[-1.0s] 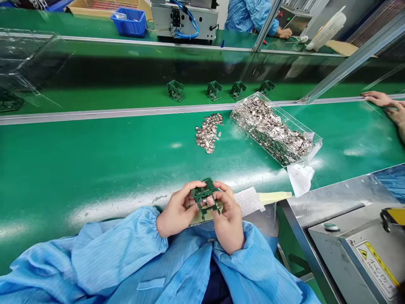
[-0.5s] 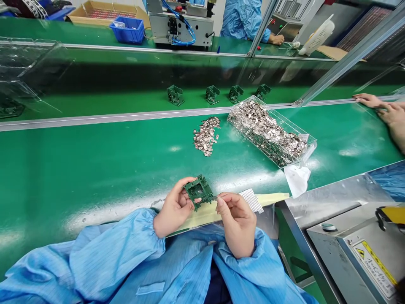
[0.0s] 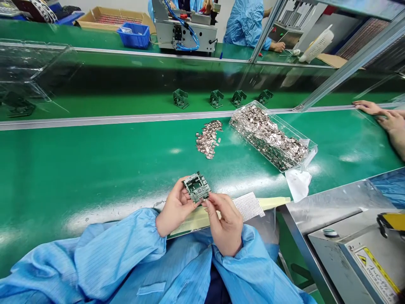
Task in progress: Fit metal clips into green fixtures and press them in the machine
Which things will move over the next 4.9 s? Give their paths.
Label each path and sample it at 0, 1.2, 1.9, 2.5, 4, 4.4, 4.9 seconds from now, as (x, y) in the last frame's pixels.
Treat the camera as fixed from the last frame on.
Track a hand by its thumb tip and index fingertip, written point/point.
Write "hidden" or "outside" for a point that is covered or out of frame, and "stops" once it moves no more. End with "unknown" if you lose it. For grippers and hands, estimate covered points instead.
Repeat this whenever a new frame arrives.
green plastic fixture: (197, 187) (203, 199) (199, 200) (243, 210) (268, 201) (273, 209) (277, 217)
left hand: (204, 200)/(195, 184) (202, 207)/(200, 189) (202, 202)/(199, 190) (243, 212)/(247, 200) (269, 206)/(268, 192) (269, 211)/(272, 200) (270, 216)/(276, 206)
right hand: (210, 203)/(205, 195) (208, 202)/(206, 203) (204, 201)/(206, 203) (265, 228)/(259, 226) (274, 229)/(272, 229) (280, 216)/(279, 213) (279, 216)/(281, 219)

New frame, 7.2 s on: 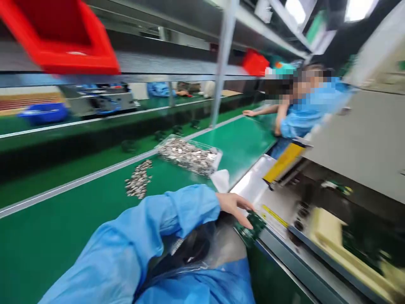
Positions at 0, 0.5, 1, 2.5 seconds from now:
green plastic fixture: (251, 228) (135, 153) (71, 161) (89, 157)
left hand: (249, 230)/(255, 215) (141, 158)/(135, 147) (85, 166)/(68, 161) (189, 235)/(197, 221)

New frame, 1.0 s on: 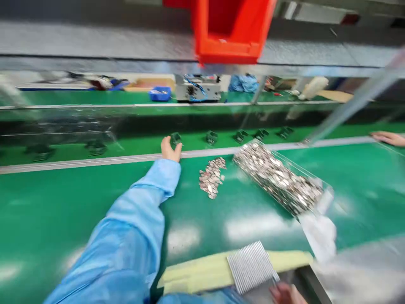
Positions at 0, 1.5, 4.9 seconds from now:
green plastic fixture: (175, 140) (193, 141) (193, 141)
left hand: (181, 147)/(172, 138) (266, 286)/(276, 273) (176, 209)/(169, 189)

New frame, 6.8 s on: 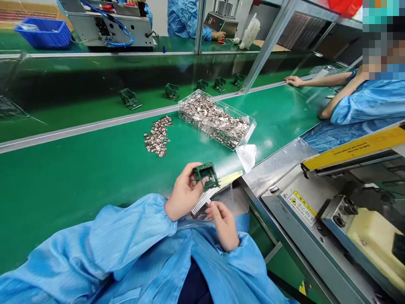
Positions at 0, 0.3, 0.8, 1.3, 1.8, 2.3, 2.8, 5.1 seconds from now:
green plastic fixture: hidden hidden hidden outside outside outside outside (89, 110)
green plastic fixture: (206, 177) (212, 176) (213, 177) (208, 178) (214, 187) (213, 189) outside hidden
left hand: (208, 180)/(202, 168) (212, 181)/(210, 168) (212, 181)/(211, 168) (209, 179)/(206, 169) (210, 190)/(211, 178) (213, 193)/(214, 180) (333, 246)/(358, 227) (96, 110)/(80, 103)
right hand: (213, 202)/(208, 205) (207, 199)/(202, 209) (204, 205)/(201, 216) (223, 200)/(220, 198) (215, 188)/(214, 189) (219, 197)/(227, 187) outside (231, 173)/(232, 171)

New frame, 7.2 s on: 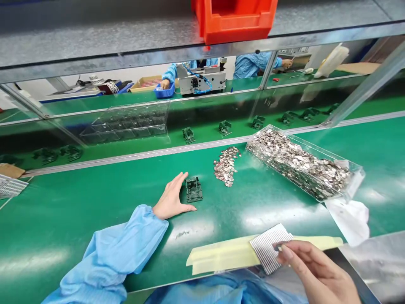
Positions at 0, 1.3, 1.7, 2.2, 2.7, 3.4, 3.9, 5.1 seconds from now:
green plastic fixture: (194, 189) (253, 248) (258, 254) (252, 255) (254, 260) (259, 266) (271, 277) (295, 237)
left hand: (194, 207)/(187, 175) (254, 245)/(258, 231) (255, 253)/(262, 238) (255, 256)/(254, 240) (258, 260)/(258, 244) (262, 266)/(263, 249) (276, 279)/(278, 262) (304, 248)/(298, 227)
right hand: (282, 256)/(281, 253) (267, 258)/(266, 261) (263, 255)/(263, 264) (259, 256)/(261, 262) (263, 259)/(268, 268) (270, 270)/(276, 276) (284, 284)/(291, 293) (288, 270)/(278, 276)

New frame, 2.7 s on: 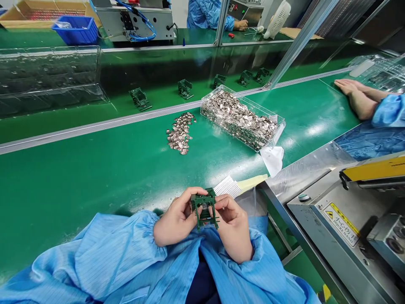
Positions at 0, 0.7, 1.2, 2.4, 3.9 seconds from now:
green plastic fixture: (205, 209) (208, 212) (217, 216) (238, 181) (243, 191)
left hand: (205, 208)/(207, 196) (208, 212)/(211, 198) (218, 217)/(221, 204) (243, 187)/(240, 173) (240, 196)/(242, 182)
right hand: (208, 207)/(213, 211) (213, 213)/(218, 215) (223, 219)/(229, 222) (232, 206)/(226, 212) (245, 193)/(244, 194)

